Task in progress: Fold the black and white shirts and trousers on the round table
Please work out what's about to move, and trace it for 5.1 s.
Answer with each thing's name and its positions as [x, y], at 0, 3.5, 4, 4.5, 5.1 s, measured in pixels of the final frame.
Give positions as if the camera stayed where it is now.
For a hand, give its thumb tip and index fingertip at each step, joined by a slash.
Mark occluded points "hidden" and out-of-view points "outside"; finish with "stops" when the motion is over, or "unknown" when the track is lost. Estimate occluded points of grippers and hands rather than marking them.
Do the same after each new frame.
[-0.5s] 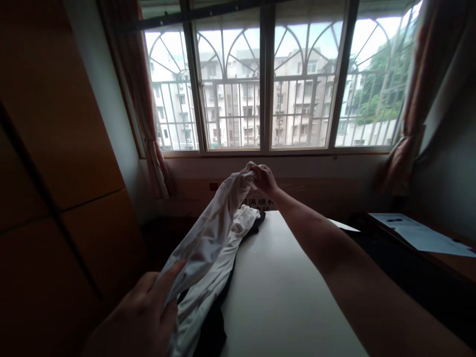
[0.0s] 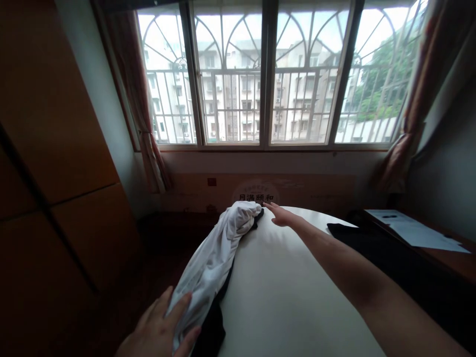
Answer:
black shirt with pink print: [402, 270] [335, 304] [330, 301] [367, 330] [360, 338]
left hand: [190, 321]/[188, 293] [310, 295]/[308, 284] [290, 309]/[283, 299] [337, 306]/[337, 270] [318, 303]/[330, 305]
right hand: [275, 221]/[265, 203] [400, 278]/[397, 246] [429, 288]/[427, 285] [412, 315]/[383, 264] [445, 348]/[393, 286]

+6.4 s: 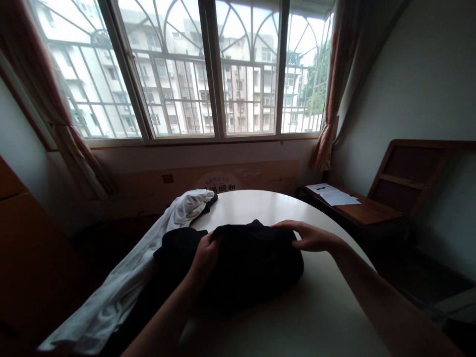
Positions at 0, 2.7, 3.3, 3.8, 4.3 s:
black shirt with pink print: [242, 263] [255, 272] [252, 266] [256, 273] [256, 271]
left hand: [226, 231]/[225, 241] outside/[204, 286] [168, 351]/[199, 291] outside/[211, 293] [176, 348]/[200, 286]
right hand: [292, 243]/[272, 226] [311, 209]/[299, 204] [292, 198]/[283, 199] [312, 220]/[298, 210] [326, 251]/[303, 238]

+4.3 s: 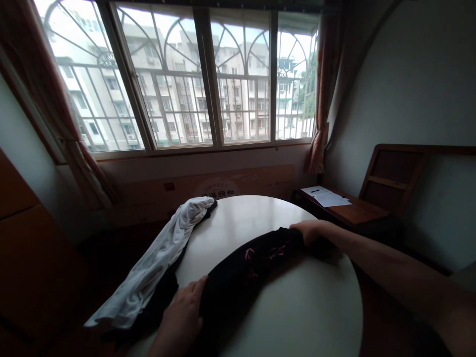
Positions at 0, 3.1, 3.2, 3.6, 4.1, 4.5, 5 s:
black shirt with pink print: [251, 266] [170, 224] [174, 230] [178, 230] [173, 224] stops
left hand: [189, 323]/[206, 279] [184, 211]/[185, 204] [184, 214]/[184, 208] [186, 213]/[184, 207] [207, 208]/[202, 202] [238, 240]/[236, 234] [237, 241]/[236, 234]
right hand: [311, 247]/[292, 237] [243, 238]/[235, 221] [251, 244]/[243, 228] [254, 243]/[246, 232] [253, 239]/[249, 230] stops

